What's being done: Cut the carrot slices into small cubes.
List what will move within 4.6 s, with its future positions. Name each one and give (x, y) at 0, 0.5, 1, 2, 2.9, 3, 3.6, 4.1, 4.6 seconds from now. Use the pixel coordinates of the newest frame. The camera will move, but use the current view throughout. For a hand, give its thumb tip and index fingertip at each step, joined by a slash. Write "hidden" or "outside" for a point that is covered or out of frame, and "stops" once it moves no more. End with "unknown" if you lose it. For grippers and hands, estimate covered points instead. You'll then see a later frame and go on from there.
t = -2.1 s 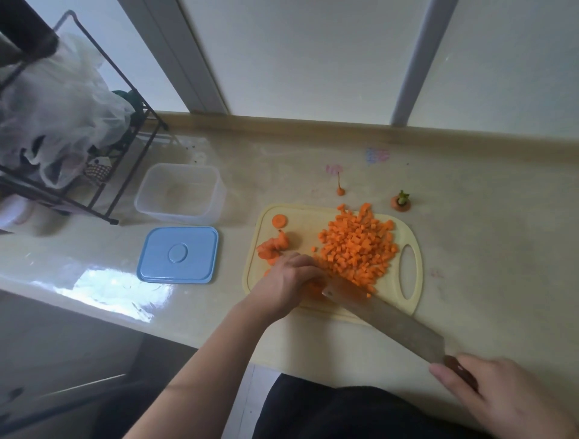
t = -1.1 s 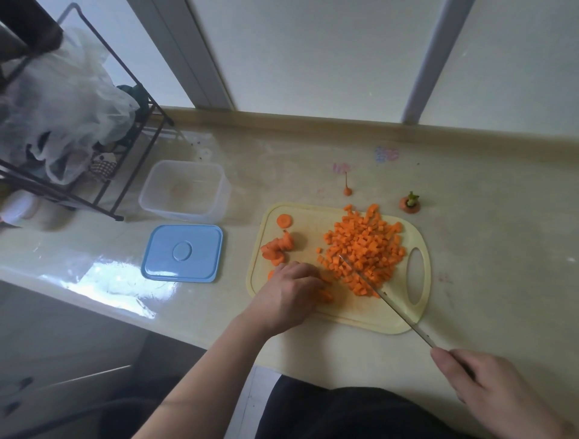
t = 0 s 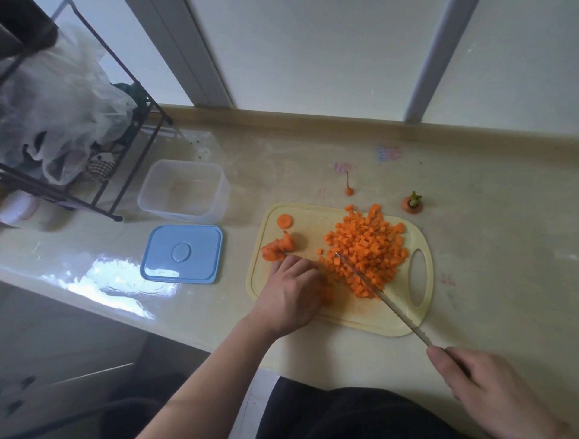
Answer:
cleaver with wooden handle: (398, 311) (383, 315) (358, 306) (356, 307) (350, 302) (352, 310) (344, 307) (345, 324) (359, 307)
round carrot slice: (274, 278) (274, 278) (274, 278) (274, 278) (274, 278) (274, 278) (274, 278) (274, 279) (312, 290)
left hand: (322, 293)/(323, 281) (327, 297)/(327, 291) (331, 291)/(330, 287) (331, 294)/(332, 288) (326, 296)/(325, 294) (323, 299)/(323, 296) (320, 297)/(323, 293) (278, 291)/(274, 273) (319, 296)/(310, 285)
right hand: (438, 354)/(457, 372) (424, 358)/(445, 375) (383, 329)/(410, 370) (390, 330)/(420, 367) (376, 321)/(409, 364) (383, 338)/(417, 371) (374, 333)/(409, 370) (376, 339)/(404, 383) (391, 322)/(417, 373)

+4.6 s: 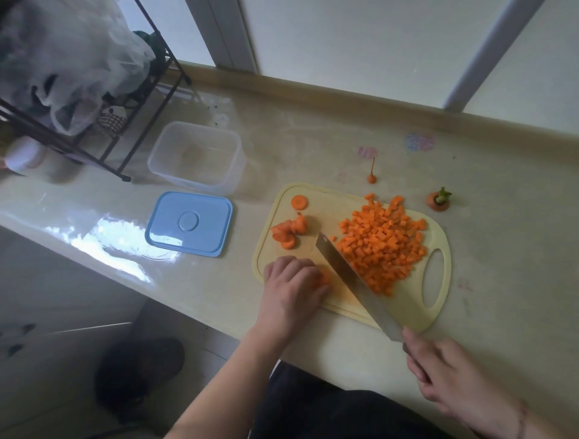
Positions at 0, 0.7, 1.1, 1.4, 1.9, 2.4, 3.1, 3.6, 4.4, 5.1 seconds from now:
cleaver with wooden handle: (371, 302) (352, 299) (358, 310) (356, 308) (360, 314) (344, 302) (366, 334) (362, 344) (379, 344) (398, 310)
round carrot slice: (322, 278) (327, 277) (327, 280) (324, 279) (325, 279) (325, 280) (322, 287) (321, 294) (329, 276) (330, 280)
left hand: (327, 284)/(319, 272) (324, 284)/(325, 278) (324, 285)/(323, 280) (320, 285)/(321, 279) (317, 285)/(320, 280) (319, 287)/(323, 282) (323, 292)/(331, 279) (320, 304)/(332, 283) (327, 276)/(338, 269) (328, 281)/(331, 274)
right hand: (406, 323)/(425, 377) (385, 329)/(415, 367) (392, 343)/(422, 381) (391, 341)/(420, 376) (395, 352)/(429, 386) (370, 332)/(399, 369) (423, 396)/(427, 376) (430, 418)/(410, 362) (430, 403)/(444, 382) (424, 345)/(457, 396)

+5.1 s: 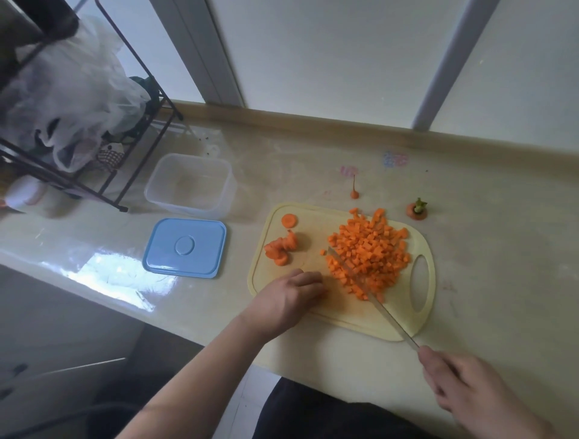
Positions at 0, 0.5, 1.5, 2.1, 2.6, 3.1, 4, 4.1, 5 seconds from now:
cleaver with wooden handle: (386, 313) (346, 302) (352, 310) (351, 317) (344, 301) (341, 312) (347, 313) (345, 312) (377, 301)
round carrot slice: (323, 292) (323, 289) (325, 291) (323, 294) (323, 291) (322, 294) (319, 292) (321, 292) (339, 285)
left hand: (321, 293)/(324, 286) (323, 294)/(323, 287) (325, 295)/(324, 290) (319, 294)/(318, 292) (319, 294)/(318, 292) (317, 294)/(318, 293) (313, 296)/(313, 291) (312, 297)/(314, 290) (329, 280)/(325, 277)
right hand: (412, 345)/(447, 391) (374, 330)/(395, 370) (380, 325)/(407, 374) (383, 338)/(408, 384) (371, 326)/(397, 367) (368, 335)/(397, 379) (375, 339)/(403, 382) (377, 339)/(403, 380) (405, 327)/(434, 372)

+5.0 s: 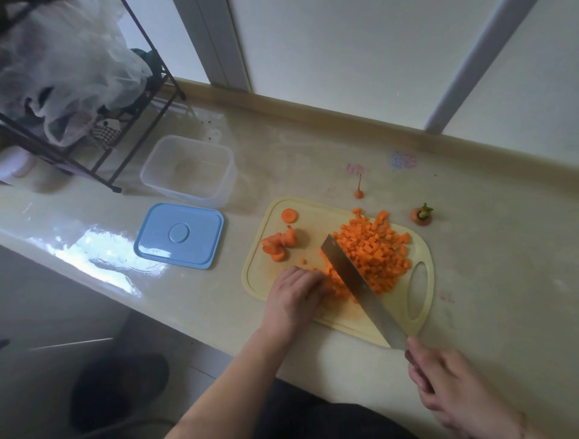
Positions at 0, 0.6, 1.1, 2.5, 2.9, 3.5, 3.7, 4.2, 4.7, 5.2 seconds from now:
cleaver with wooden handle: (375, 308) (357, 318) (370, 306) (377, 312) (347, 329) (362, 311) (364, 314) (356, 323) (354, 326) (355, 331)
round carrot slice: hidden hidden hidden (265, 240) (275, 282) (316, 290) (320, 295) (322, 296) (320, 298) (316, 301)
round carrot slice: hidden hidden hidden (270, 243) (271, 286) stops
left hand: (326, 281)/(322, 277) (282, 258)/(280, 258) (318, 261)/(302, 267) (283, 231)/(278, 224) (281, 289)/(277, 274) (327, 304)/(320, 291) (323, 303)/(321, 297) (320, 301)/(322, 296) (317, 303)/(318, 299) (311, 306)/(312, 303)
right hand: (402, 339)/(428, 385) (388, 332)/(413, 377) (417, 353)/(437, 356) (440, 355)/(429, 363) (364, 383)/(388, 403) (391, 335)/(415, 383) (393, 342)/(419, 384) (386, 348)/(418, 380) (386, 352)/(417, 380) (391, 352)/(427, 383)

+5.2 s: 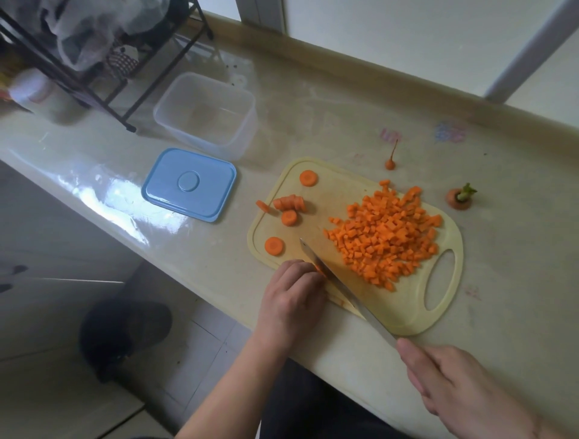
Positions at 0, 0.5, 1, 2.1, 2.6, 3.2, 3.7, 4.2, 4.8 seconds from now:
cleaver with wooden handle: (363, 310) (351, 301) (366, 339) (443, 357) (447, 332) (370, 299) (371, 309) (369, 300) (355, 292)
round carrot slice: (323, 273) (324, 270) (328, 279) (328, 270) (322, 274) (336, 275) (339, 277) (336, 273) (332, 279)
left hand: (317, 277)/(319, 275) (316, 281)/(322, 277) (328, 274)/(338, 257) (328, 258)/(336, 258) (320, 278)/(330, 263) (341, 276)/(337, 271) (339, 284)/(337, 275) (335, 280)/(335, 274) (328, 282)/(328, 278)
right hand: (402, 338)/(436, 380) (386, 340)/(416, 371) (453, 430)/(418, 368) outside/(499, 401) (512, 401)/(517, 418) (398, 326)/(422, 379) (403, 341)/(438, 394) (402, 334)/(431, 383) (382, 320)/(415, 365)

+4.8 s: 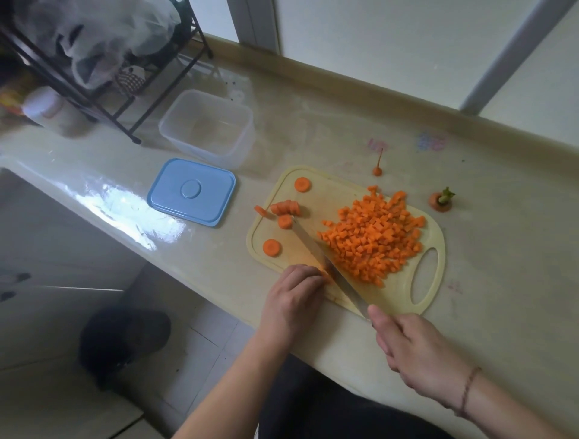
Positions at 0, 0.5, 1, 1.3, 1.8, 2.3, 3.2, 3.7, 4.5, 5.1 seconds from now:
cleaver with wooden handle: (345, 285) (337, 288) (364, 276) (338, 293) (350, 287) (339, 280) (337, 290) (365, 287) (340, 278) (342, 286)
round carrot slice: (326, 276) (328, 278) (331, 261) hidden hidden hidden hidden hidden hidden hidden
round carrot slice: (271, 247) (271, 247) (271, 247) (273, 248) (319, 266) (320, 268) stops
left hand: (322, 279)/(321, 276) (326, 285)/(325, 282) (323, 260)/(325, 257) (275, 253)/(270, 246) (323, 272)/(322, 266) (319, 274)/(322, 269) (302, 275)/(313, 269) (313, 271)/(314, 264) (324, 273)/(320, 261) (320, 275)/(321, 271)
right hand: (369, 309)/(399, 350) (366, 313)/(390, 358) (390, 309)/(409, 351) (366, 316)/(391, 360) (376, 312)/(403, 355) (367, 307)/(389, 346) (364, 315)/(388, 358) (396, 311)/(421, 362) (366, 307)/(386, 352) (371, 318)/(390, 359)

